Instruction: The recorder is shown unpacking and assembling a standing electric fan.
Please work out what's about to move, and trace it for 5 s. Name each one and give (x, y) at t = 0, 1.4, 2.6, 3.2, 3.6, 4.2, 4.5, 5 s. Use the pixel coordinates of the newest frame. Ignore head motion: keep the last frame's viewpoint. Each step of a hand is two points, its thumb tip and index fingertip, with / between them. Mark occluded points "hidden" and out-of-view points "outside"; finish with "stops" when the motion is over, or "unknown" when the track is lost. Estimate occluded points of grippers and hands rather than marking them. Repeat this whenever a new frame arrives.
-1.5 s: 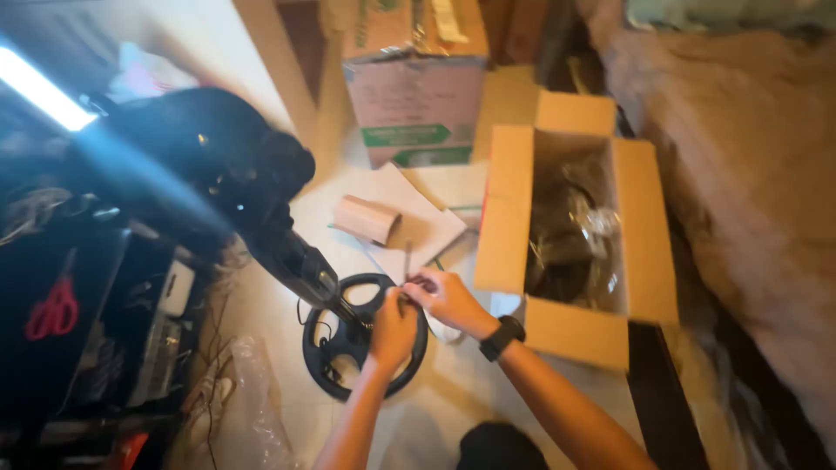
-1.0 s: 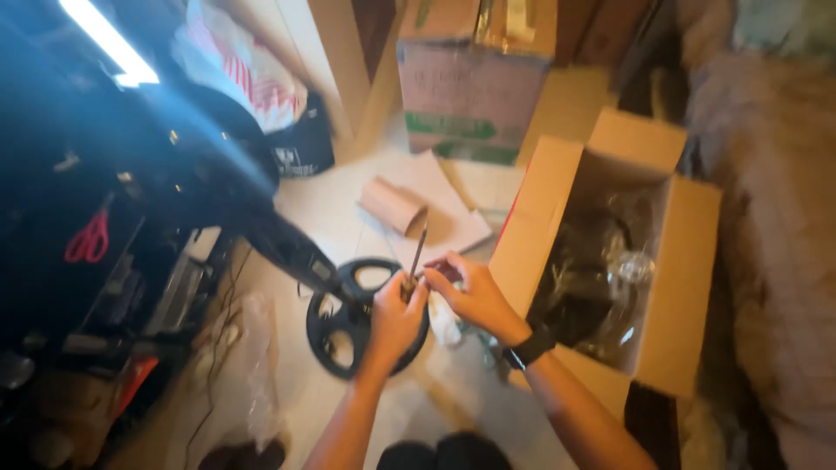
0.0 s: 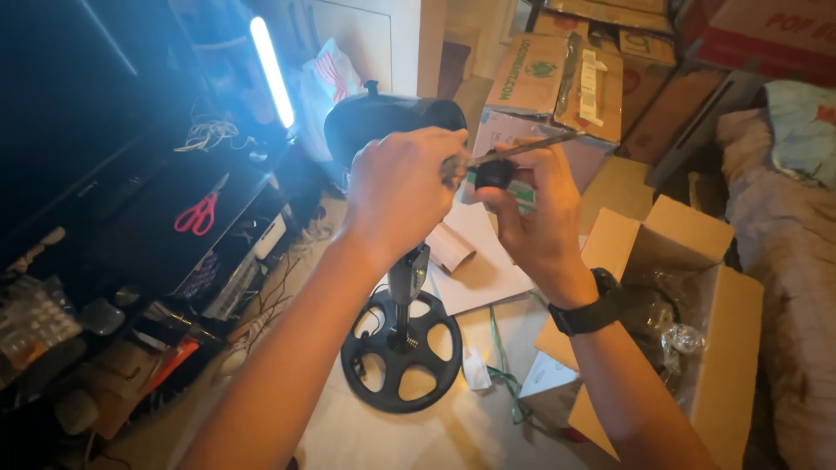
screwdriver: (486, 159) (655, 255) (631, 221) (614, 236) (513, 251) (452, 189) (454, 185) (467, 170)
black standing fan body with motor head: (392, 150) (486, 177) (486, 177) (486, 177) (486, 177) (429, 159) (400, 158) (379, 172)
left hand: (454, 166)/(468, 153) (661, 286)/(618, 265) (652, 257)/(601, 239) (639, 264)/(590, 253) (562, 254)/(521, 244) (459, 198)/(461, 179) (454, 207)/(470, 166) (462, 197)/(462, 168)
right hand: (478, 185)/(505, 155) (545, 218)/(555, 204) (539, 171)/(547, 163) (523, 157)/(530, 151) (502, 162)/(509, 152) (471, 187)/(501, 207) (482, 180)/(499, 194) (492, 179)/(504, 169)

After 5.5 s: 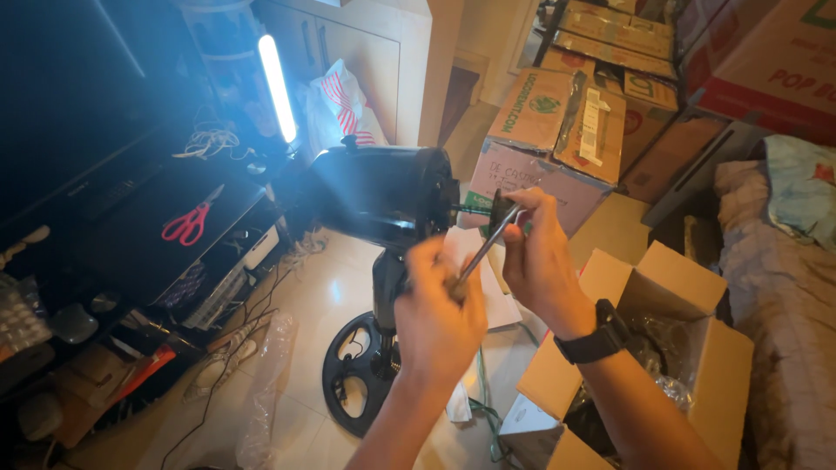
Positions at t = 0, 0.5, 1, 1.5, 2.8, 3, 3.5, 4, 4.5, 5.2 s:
screwdriver: (475, 258) (424, 269) (341, 232) (360, 185) (355, 264) (351, 249) (293, 201) (331, 227) (304, 193) (288, 186)
black standing fan body with motor head: (385, 200) (389, 206) (405, 201) (443, 192) (421, 178) (413, 180) (414, 174) (408, 176) (404, 180) (414, 179)
left hand: (472, 262)/(446, 246) (451, 283)/(441, 300) (405, 237)/(334, 242) (405, 207)/(379, 166) (358, 234)/(322, 244) (362, 230)/(325, 246) (319, 195)/(320, 220) (331, 220)/(304, 217) (314, 199)/(304, 231) (309, 177)/(309, 214)
right hand: (508, 222)/(514, 197) (487, 212)/(490, 234) (504, 201)/(497, 225) (460, 237)/(465, 249) (377, 226)/(366, 212) (381, 221)/(364, 206) (358, 210)/(349, 188) (356, 220)/(347, 196) (338, 208)/(342, 186) (339, 193)/(343, 180)

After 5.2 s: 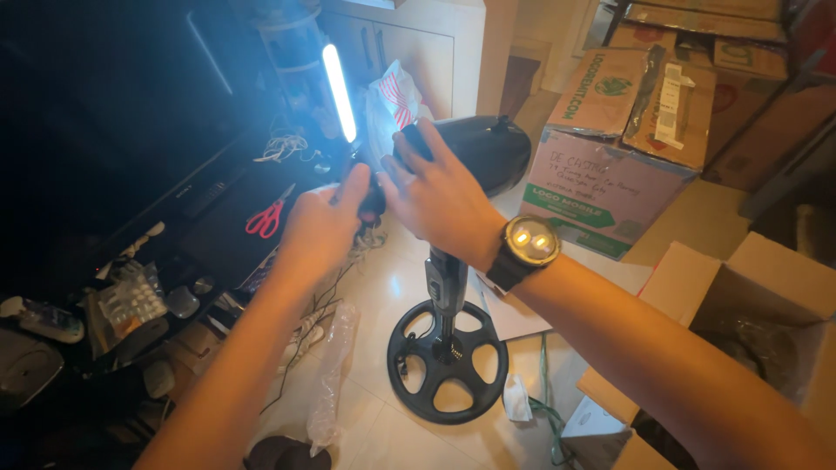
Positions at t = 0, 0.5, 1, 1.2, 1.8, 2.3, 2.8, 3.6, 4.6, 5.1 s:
screwdriver: (345, 183) (336, 184) (318, 164) (313, 150) (335, 165) (344, 153) (361, 158) (362, 158) (353, 158) (359, 172)
left hand: (362, 173)/(364, 208) (367, 194)/(363, 151) (351, 175)/(356, 141) (346, 154)/(352, 130) (358, 160)/(350, 149) (352, 154)/(354, 168) (372, 167)/(363, 175) (378, 171)/(354, 173) (363, 162)/(369, 186) (375, 169)/(372, 183)
right hand: (389, 187)/(393, 175) (410, 194)/(402, 133) (407, 209)/(391, 134) (398, 202)/(397, 136) (401, 184)/(401, 167) (385, 178)/(386, 182) (411, 190)/(409, 185) (413, 200)/(411, 190) (403, 192)/(399, 184) (425, 170)/(415, 91)

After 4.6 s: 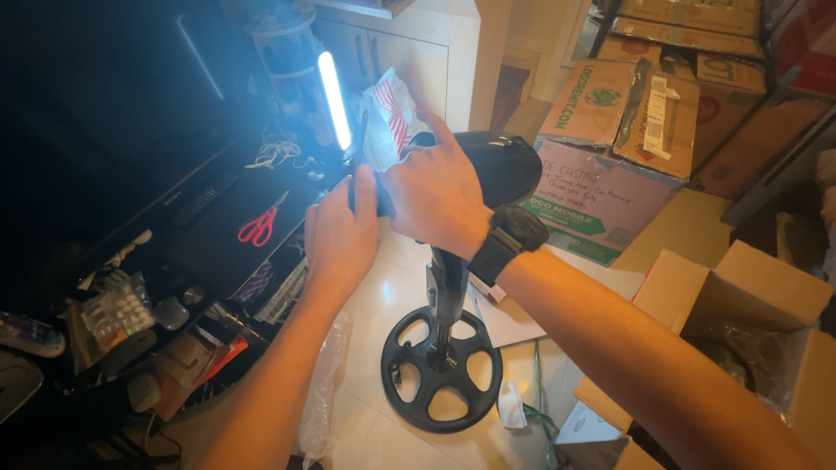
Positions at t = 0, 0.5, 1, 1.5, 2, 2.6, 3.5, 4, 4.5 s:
screwdriver: (357, 170) (362, 183) (417, 212) (393, 232) (399, 200) (414, 244) (470, 253) (487, 244) (490, 235)
left hand: (367, 173)/(372, 197) (379, 180)/(375, 194) (408, 239)/(398, 209) (419, 245)/(418, 195) (440, 202)/(413, 145) (415, 274)/(396, 249) (459, 294)/(453, 263) (487, 293)/(457, 256) (480, 266)/(465, 280)
right hand: (406, 204)/(402, 196) (431, 182)/(422, 105) (485, 138)/(498, 122) (465, 218)/(498, 136) (506, 194)/(493, 126) (512, 237)/(530, 191) (538, 239)/(558, 193) (540, 229)/(572, 203) (536, 231)/(570, 213)

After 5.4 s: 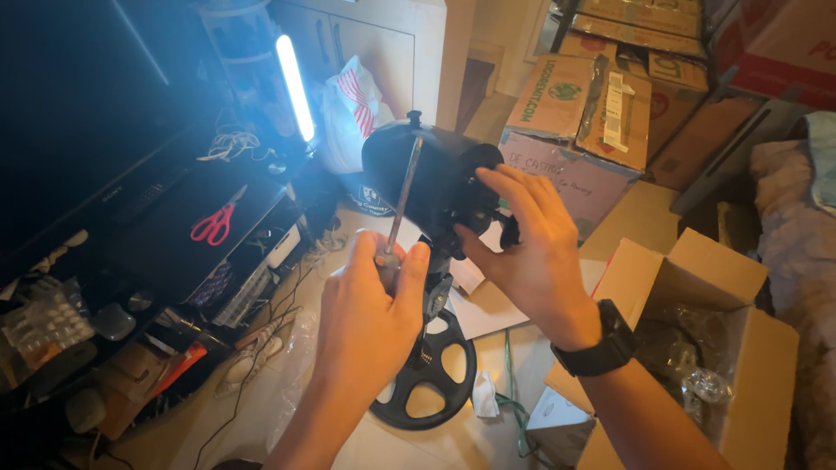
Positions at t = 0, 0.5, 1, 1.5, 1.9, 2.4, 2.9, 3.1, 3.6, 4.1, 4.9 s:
screwdriver: (395, 232) (398, 232) (375, 294) (351, 366) (359, 435) (371, 439) stops
black standing fan body with motor head: (434, 185) (428, 187) (431, 197) (431, 197) (431, 197) (431, 197) (423, 226) (439, 216) (432, 219) stops
left hand: (423, 249)/(398, 266) (432, 238)/(408, 253) (378, 306)/(392, 301) (371, 380)/(364, 379) (370, 444)/(367, 456) (354, 416)/(344, 420) (451, 269)/(476, 217) (462, 277)/(461, 233) (471, 284)/(453, 243) (459, 285)/(443, 251) (460, 287)/(467, 237)
right hand: (463, 227)/(482, 171) (444, 242)/(474, 171) (458, 241)/(486, 192) (498, 281)/(549, 252) (415, 405)/(419, 388) (448, 350)/(448, 341) (480, 248)/(495, 234) (492, 248)/(503, 232) (482, 273)/(502, 230) (484, 270)/(505, 236) (486, 274)/(506, 238)

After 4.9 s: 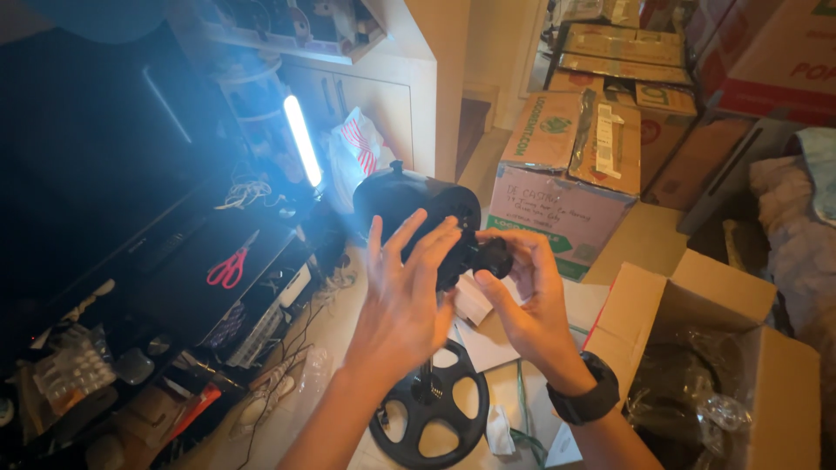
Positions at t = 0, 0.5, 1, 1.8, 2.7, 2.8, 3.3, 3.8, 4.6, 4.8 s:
black standing fan body with motor head: (421, 228) (421, 223) (411, 221) (408, 223) (411, 226) (411, 226) (409, 227) (411, 227) (412, 220) (438, 222)
left hand: (451, 292)/(451, 234) (456, 258)/(448, 216) (466, 282)/(483, 256) (352, 301)/(340, 268) (325, 249)/(330, 279) (319, 247)/(337, 282) (338, 265)/(314, 264) (333, 253)/(312, 266) (409, 275)/(385, 261) (495, 293)/(488, 277)
right hand: (479, 278)/(496, 239) (480, 275)/(494, 233) (471, 269)/(467, 235) (384, 265)/(370, 263) (359, 263)/(363, 258) (365, 263)/(364, 257) (357, 273)/(368, 268) (363, 269)/(365, 261) (440, 284)/(415, 222) (560, 297)/(554, 253)

